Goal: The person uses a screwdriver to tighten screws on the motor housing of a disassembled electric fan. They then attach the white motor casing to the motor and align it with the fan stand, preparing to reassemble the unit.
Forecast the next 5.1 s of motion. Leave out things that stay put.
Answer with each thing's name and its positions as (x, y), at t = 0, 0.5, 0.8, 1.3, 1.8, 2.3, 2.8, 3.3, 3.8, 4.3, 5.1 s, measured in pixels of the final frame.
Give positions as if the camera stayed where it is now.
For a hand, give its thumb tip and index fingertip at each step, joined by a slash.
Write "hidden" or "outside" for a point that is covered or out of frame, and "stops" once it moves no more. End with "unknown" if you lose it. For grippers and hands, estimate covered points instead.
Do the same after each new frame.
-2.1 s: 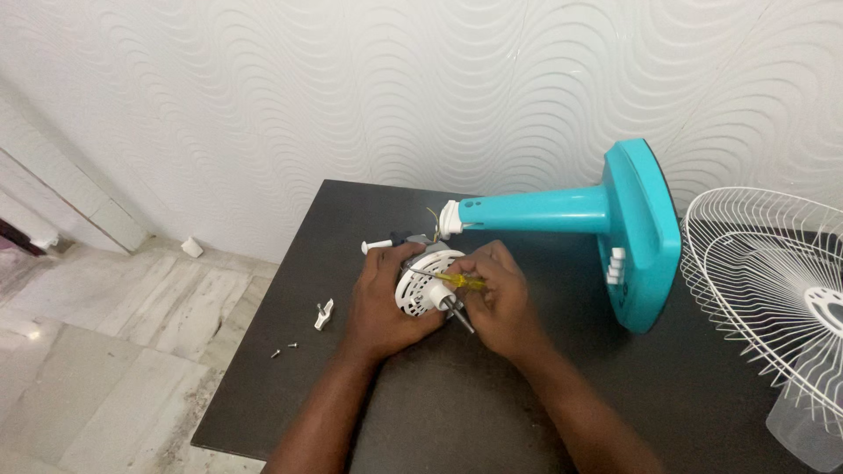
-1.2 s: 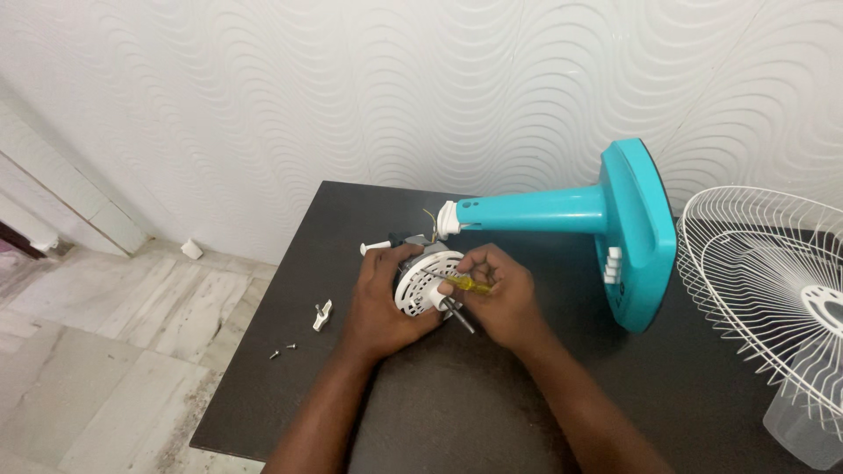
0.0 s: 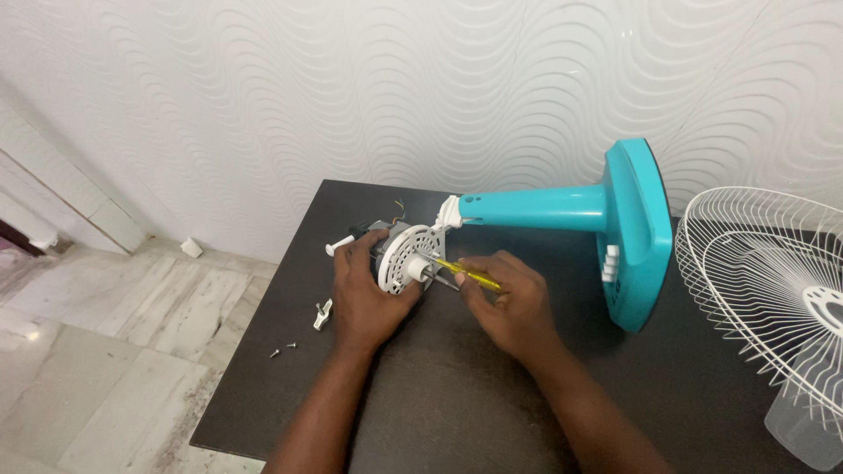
left hand: (420, 278)/(379, 231) (419, 279)/(380, 232) (420, 278)/(380, 231) (416, 281)/(379, 231) (417, 283)/(379, 232) (418, 283)/(379, 232) (417, 279)/(381, 230) (414, 271)/(380, 232) (409, 273)/(381, 231) (379, 274)/(367, 229) (364, 320)/(361, 296)
right hand: (461, 280)/(463, 262) (461, 278)/(470, 266) (460, 279)/(475, 259) (461, 279)/(475, 268) (469, 275)/(476, 258) (462, 273)/(477, 260) (462, 279)/(480, 272) (462, 268)/(485, 286) (468, 263)/(480, 271) (462, 271)/(473, 269) (459, 277)/(463, 254)

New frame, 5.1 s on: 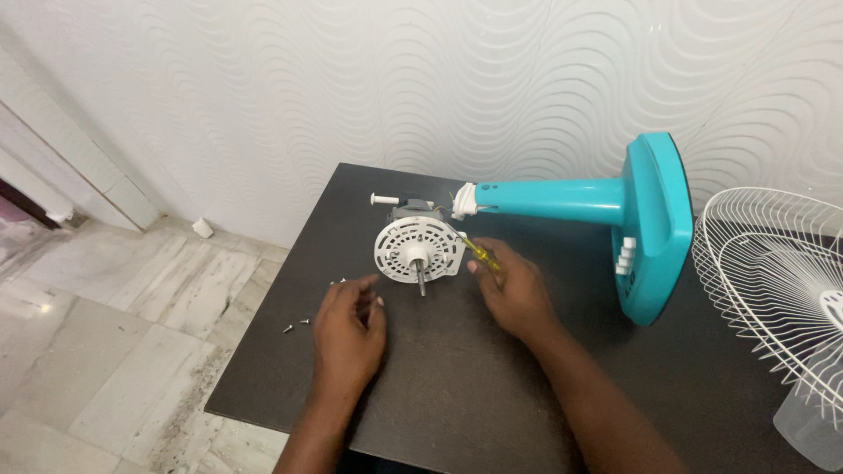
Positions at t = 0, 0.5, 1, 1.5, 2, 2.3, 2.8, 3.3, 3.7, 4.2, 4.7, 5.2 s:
yellow-handled screwdriver: (478, 252) (478, 250) (479, 253) (480, 255) (481, 254) (481, 255) (481, 255) (482, 256) (486, 255) (505, 260) (492, 271) (507, 283)
small metal screw: (304, 321) (304, 321) (304, 321) (304, 321) (304, 321) (304, 321) (304, 321) (304, 321) (304, 321) (304, 321) (304, 321) (429, 290)
left hand: (377, 302)/(375, 278) (341, 327)/(331, 320) (325, 322)/(305, 308) (321, 318)/(314, 312) (332, 319)/(329, 313) (383, 330)/(381, 319) (412, 316)/(401, 303) (426, 272)/(365, 214) (441, 268)/(388, 225) (434, 250)/(369, 218) (433, 245)/(371, 208) (434, 248)/(393, 224)
right hand: (472, 265)/(477, 242) (471, 265)/(478, 241) (471, 268)/(477, 243) (471, 268)/(477, 243) (474, 268)/(479, 243) (474, 270)/(480, 244) (475, 271)/(480, 248) (474, 266)/(477, 243) (475, 259)/(478, 242) (500, 272)/(510, 255) (482, 279)/(490, 265) (433, 305)/(438, 293)

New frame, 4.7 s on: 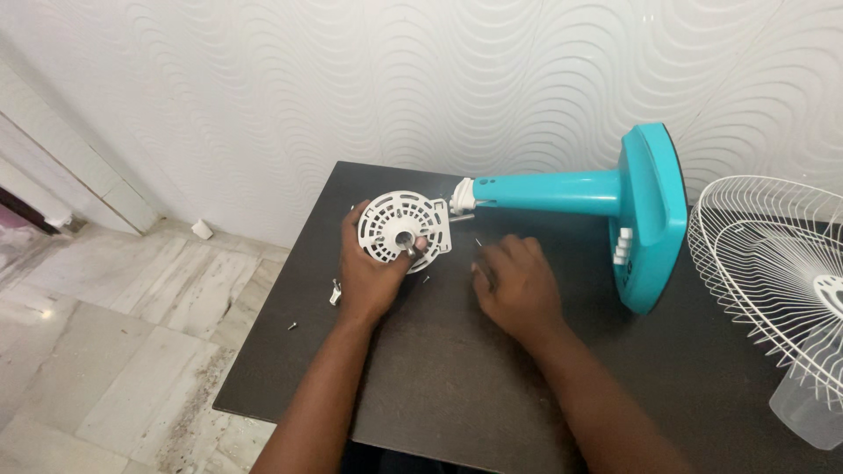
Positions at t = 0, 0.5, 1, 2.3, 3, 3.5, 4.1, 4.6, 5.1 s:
fan motor with white perforated cover: (402, 230) (403, 231) (403, 232) (419, 236) (427, 242) stops
yellow-handled screwdriver: (489, 265) (503, 275) (503, 275) hidden hidden hidden hidden hidden hidden
left hand: (429, 240)/(367, 205) (429, 243)/(389, 220) (430, 244)/(385, 218) (436, 264)/(388, 221) (447, 270)/(394, 221) (447, 271)/(398, 222) (448, 276)/(399, 228) (446, 272)/(397, 223) (446, 271)/(394, 224)
right hand: (479, 272)/(487, 259) (430, 299)/(435, 287) (438, 301)/(427, 294) (456, 259)/(456, 246) (458, 259)/(460, 251) stops

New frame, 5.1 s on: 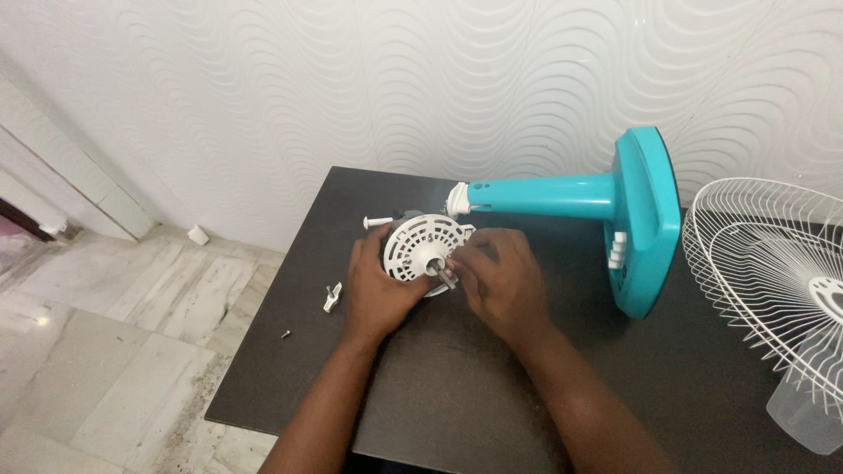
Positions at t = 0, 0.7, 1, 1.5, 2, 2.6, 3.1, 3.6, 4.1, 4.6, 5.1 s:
fan motor with white perforated cover: (420, 246) (389, 234) (392, 235) (395, 236) (396, 236) (396, 237) (399, 238) stops
yellow-handled screwdriver: hidden (481, 276) (471, 262) (457, 257) (455, 256) (455, 259) (451, 256) (460, 261) stops
left hand: (441, 276)/(389, 229) (414, 251)/(353, 227) (412, 256)/(348, 227) (410, 261)/(352, 226) (409, 263)/(354, 226) (411, 263)/(352, 228) (418, 262)/(359, 229) (416, 262)/(360, 226) (419, 266)/(363, 231) stops
right hand: (453, 265)/(457, 253) (478, 279)/(484, 265) (467, 267)/(468, 256) (461, 265)/(461, 255) (457, 265)/(457, 254) (449, 270)/(456, 254) (452, 258)/(458, 256) (454, 272)/(469, 260) (460, 271)/(468, 258) (465, 273)/(472, 259) (466, 268)/(472, 259)

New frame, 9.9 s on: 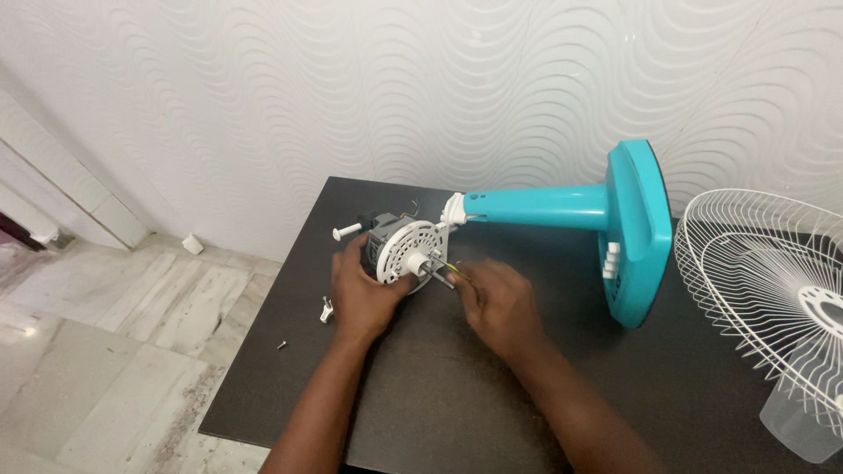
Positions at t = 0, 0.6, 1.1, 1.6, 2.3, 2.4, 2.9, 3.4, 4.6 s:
yellow-handled screwdriver: (456, 270) (461, 273) (468, 273) (463, 273) (467, 273) (468, 278) (464, 280) (456, 285) (450, 292)
left hand: (414, 277)/(367, 234) (416, 278)/(366, 236) (416, 281)/(371, 237) (415, 278)/(368, 236) (419, 280)/(375, 238) (416, 278)/(369, 236) (398, 271)/(351, 228) (389, 278)/(346, 238) (290, 344)/(271, 342)
right hand: (453, 278)/(458, 270) (459, 281)/(464, 265) (456, 270)/(462, 271) (457, 279)/(465, 268) (454, 271)/(460, 271) (453, 271)/(460, 270) (452, 277)/(460, 274) (447, 289)/(454, 278) (443, 299)/(450, 286)

